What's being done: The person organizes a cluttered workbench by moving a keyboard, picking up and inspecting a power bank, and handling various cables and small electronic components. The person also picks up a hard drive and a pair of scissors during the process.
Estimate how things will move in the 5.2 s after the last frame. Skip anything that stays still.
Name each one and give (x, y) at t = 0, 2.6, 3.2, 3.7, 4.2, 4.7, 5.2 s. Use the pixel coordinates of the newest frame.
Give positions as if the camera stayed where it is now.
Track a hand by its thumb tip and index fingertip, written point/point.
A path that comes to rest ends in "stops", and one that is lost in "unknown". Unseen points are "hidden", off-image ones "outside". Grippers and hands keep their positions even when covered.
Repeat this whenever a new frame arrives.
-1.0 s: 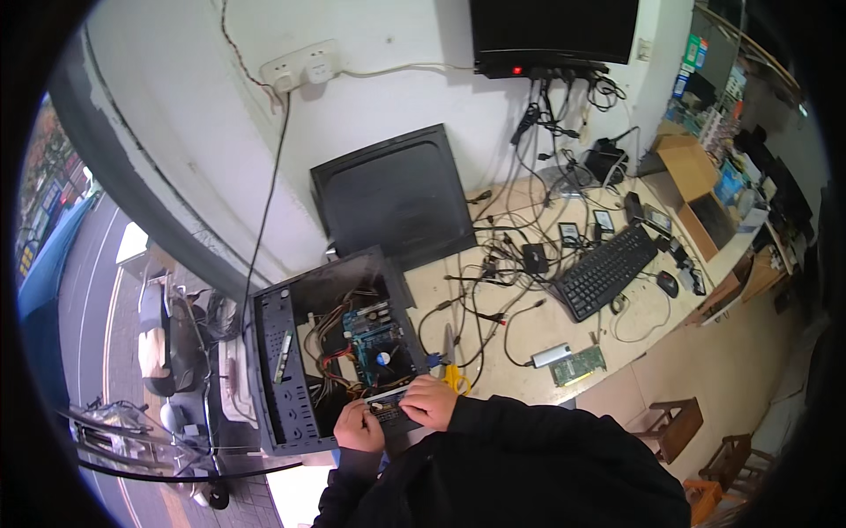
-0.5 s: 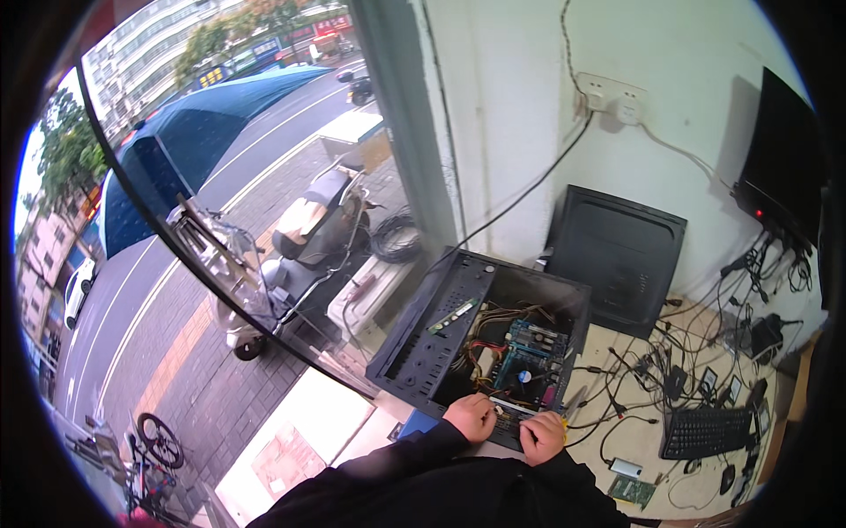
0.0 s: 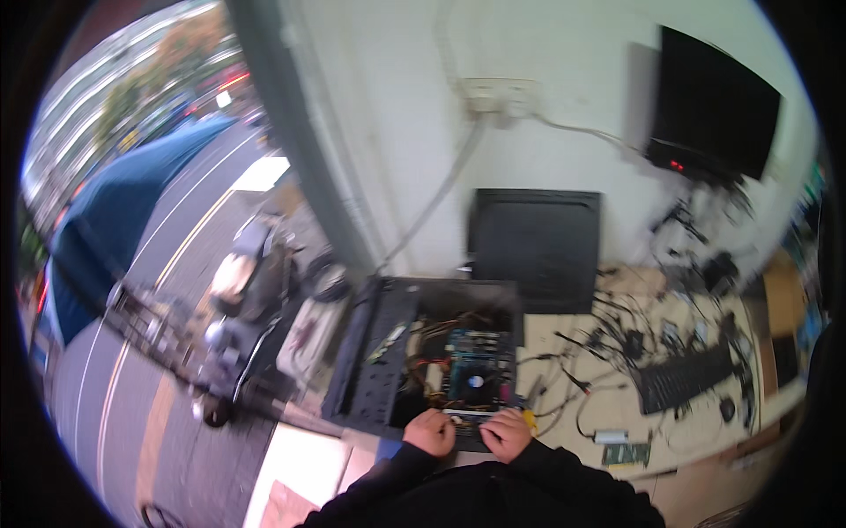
left hand: (449, 421)/(448, 423) (441, 420)/(444, 420) (439, 420)/(442, 420) (433, 417)/(437, 418) (432, 415)/(435, 416) (431, 410)/(435, 411) (439, 410)/(442, 410)
right hand: (482, 431)/(484, 429) (476, 430)/(476, 426) (474, 431)/(476, 427) (471, 429)/(472, 425) (471, 427)/(475, 427) (476, 443)/(480, 438) outside

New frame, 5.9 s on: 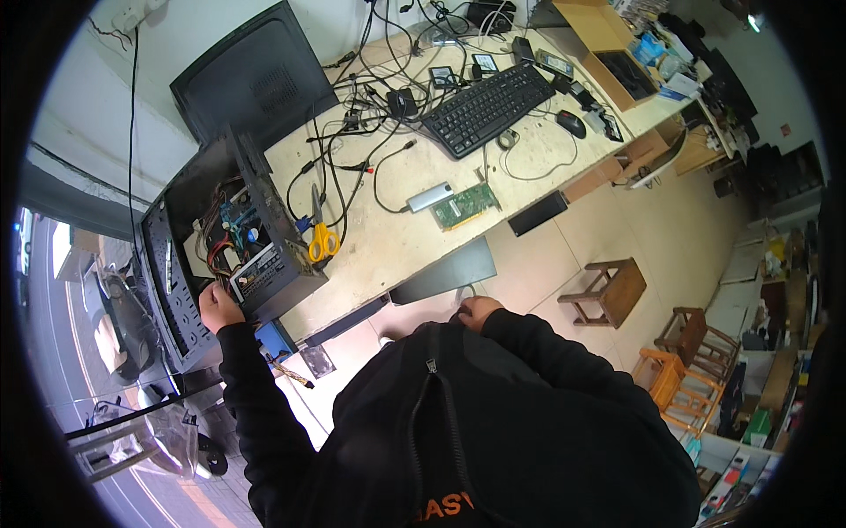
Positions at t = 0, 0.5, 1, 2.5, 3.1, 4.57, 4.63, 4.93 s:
black keyboard: (489, 110) (489, 110) (489, 110) (491, 101) (420, 70) (383, 389) (382, 374) (398, 322)
green graphics card: (464, 206) (464, 206) (464, 206) (464, 206) (464, 206) (464, 206) (464, 206) (441, 219)
left hand: (214, 284)/(215, 282) (208, 301)/(208, 302) (213, 306)/(215, 303) (383, 306)/(382, 301) (372, 110)/(345, 93) (359, 442)/(356, 431) (359, 417)/(359, 402) (368, 368)/(368, 359)
right hand: (461, 314)/(465, 306) (489, 235)/(498, 210) (497, 236)/(485, 203) (515, 91)/(517, 97) (498, 86)/(467, 103) (463, 15)/(448, 18) (463, 84)/(444, 87) (471, 233)/(438, 212)

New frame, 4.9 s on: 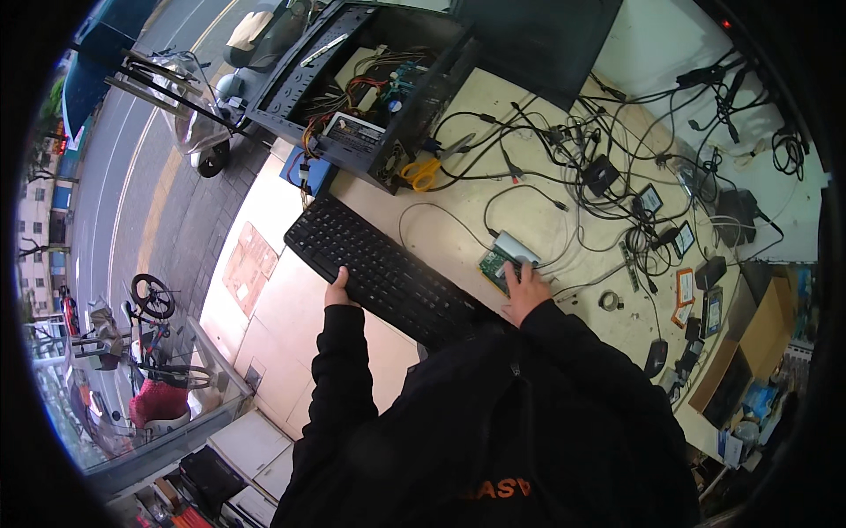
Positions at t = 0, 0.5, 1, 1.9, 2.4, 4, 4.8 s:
black keyboard: (390, 275) (419, 267) (442, 257) (478, 262) stops
yellow-handled scissors: (431, 165) (431, 165) (429, 169) (565, 276) (599, 384) (693, 417) (693, 417)
green graphics card: (504, 272) (525, 244) (537, 242) (556, 240) stops
silver drive enclosure: (517, 249) (555, 197) (543, 202) stops
blue hard drive: (308, 170) (308, 170) (308, 170) (303, 173) (309, 174) (464, 208) (445, 202)
black SSD with red and white label: (672, 399) (672, 399) (672, 399) (672, 399) (672, 399) (646, 397) (675, 287)
left hand: (341, 265)/(350, 261) (377, 266)/(392, 263) (439, 275)/(452, 287) (315, 180)/(324, 181) (320, 159)/(323, 165) (392, 211)/(396, 207) (382, 220)/(377, 214)
right hand: (506, 306)/(512, 265) (515, 205)/(517, 195) (434, 197)/(436, 191) (580, 295)/(586, 277) (564, 392)/(564, 358) (645, 390)/(642, 408) (666, 286)/(677, 280)

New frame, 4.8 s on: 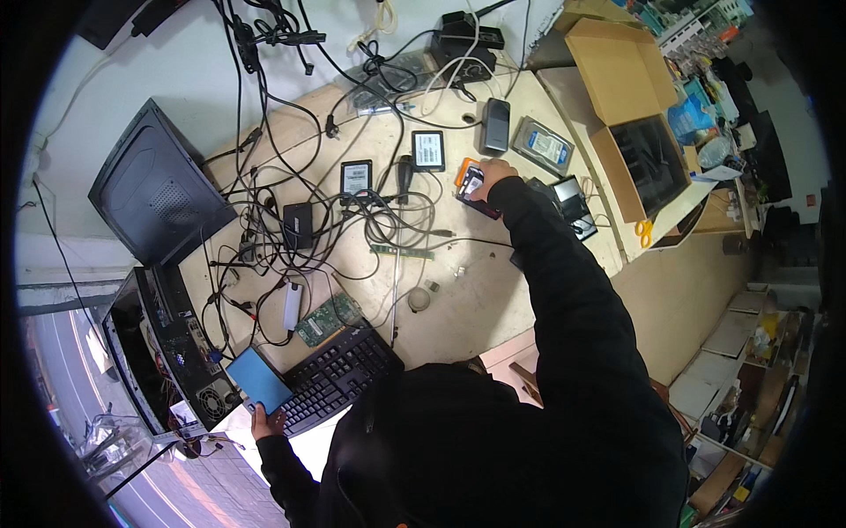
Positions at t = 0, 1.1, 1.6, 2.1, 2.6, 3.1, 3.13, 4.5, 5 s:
black SSD with red and white label: (477, 189) (479, 204) (357, 402) (324, 389) (288, 391) (286, 402) (286, 403) hidden hidden
orange SSD: (465, 172) (477, 192) (354, 359) (346, 367) (305, 375) (292, 384) (293, 384) (295, 410) (251, 361)
black SSD with white label: (428, 150) (428, 150) (428, 150) (439, 140) (376, 181) (397, 177) (399, 176) (307, 429) hidden
black SSD with white label: (356, 181) (356, 181) (356, 181) (356, 181) (363, 196) (379, 194) (381, 193) hidden hidden
dark grey SSD: (297, 226) (297, 226) (297, 226) (297, 226) (297, 226) (297, 226) (297, 226) (320, 224) (280, 384)
left hand: (264, 408)/(261, 404) (239, 418)/(239, 415) (333, 360)/(345, 353) (340, 392)/(327, 358) (306, 399)/(299, 366) (300, 399)/(287, 372) (300, 400)/(286, 373) (297, 414)/(293, 392) (247, 377)/(255, 359)
right hand: (474, 192)/(481, 170) (477, 214)/(489, 203) (373, 342)/(377, 329) (429, 141)/(447, 135) (392, 175)/(358, 171) (412, 183)/(391, 159) (411, 181)/(396, 158) (313, 212)/(314, 200) (279, 374)/(282, 359)

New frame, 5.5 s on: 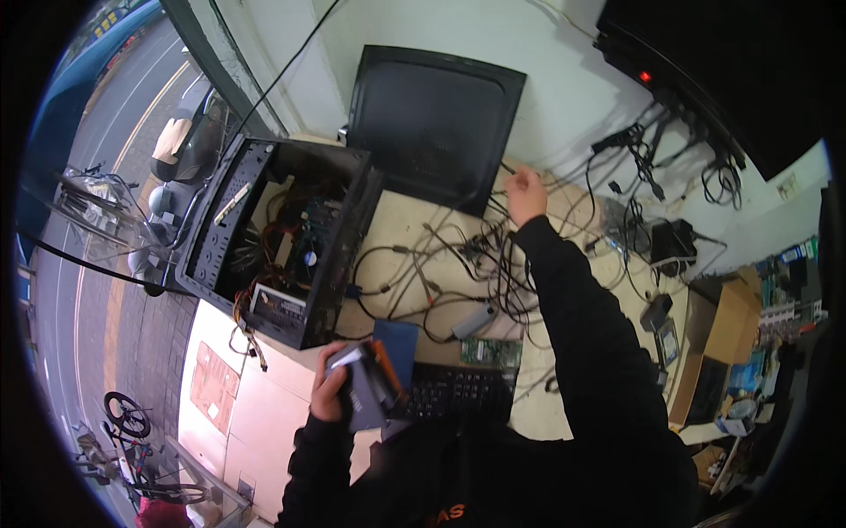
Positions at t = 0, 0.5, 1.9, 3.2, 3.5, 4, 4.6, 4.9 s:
orange SSD: (387, 368) (316, 326) (430, 278) (401, 148) stops
dark grey SSD: (361, 392) (292, 354) (427, 286) hidden hidden hidden hidden hidden
black computer side panel: (434, 128) (496, 139) (521, 151) stops
dark grey power bank: (656, 312) (656, 312) (656, 312) (656, 312) (658, 314) (644, 319) (651, 325) (650, 335)
left hand: (339, 369)/(341, 342) (265, 321)/(277, 308) (412, 268)/(416, 267) (307, 286)/(296, 280) (287, 265)/(276, 262) (278, 259)/(265, 256) (285, 254)/(274, 254) (286, 253)/(277, 254)
right hand: (506, 177)/(518, 170) (566, 170)/(566, 165) (420, 302)/(430, 271) (470, 256)/(472, 247) (646, 330)/(655, 333) (635, 326)/(643, 334) (641, 336)/(659, 329) (647, 344)/(651, 324)

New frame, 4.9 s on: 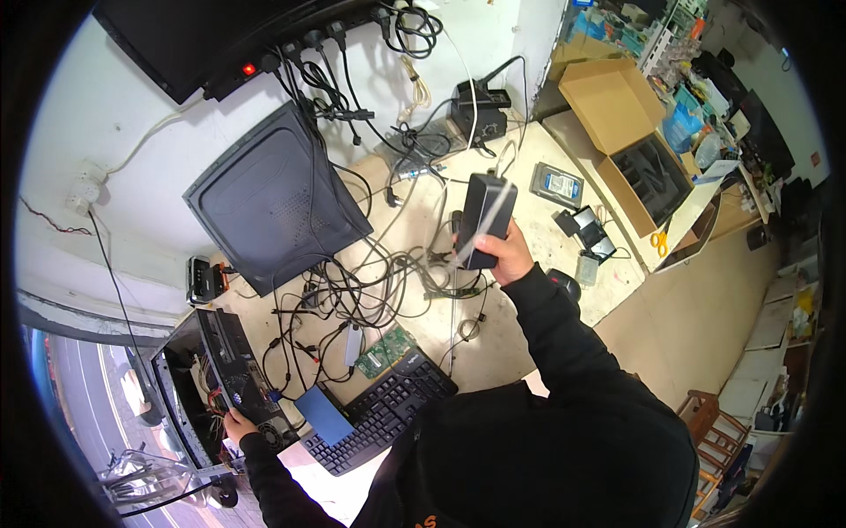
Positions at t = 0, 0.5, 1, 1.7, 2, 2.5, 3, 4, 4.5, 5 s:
dark grey power bank: (485, 220) (479, 250) (446, 258) (438, 256) (442, 255) (441, 266) (435, 268) (434, 405) (431, 377) (427, 375)
right hand: (477, 239)/(475, 212) (484, 240)/(464, 227) (439, 285)/(452, 232) (440, 278)/(458, 236) (438, 276)/(461, 234) (430, 290)/(457, 247) (428, 288)/(451, 246) (442, 400)/(418, 384) (459, 353)/(414, 331) (461, 354)/(414, 333)

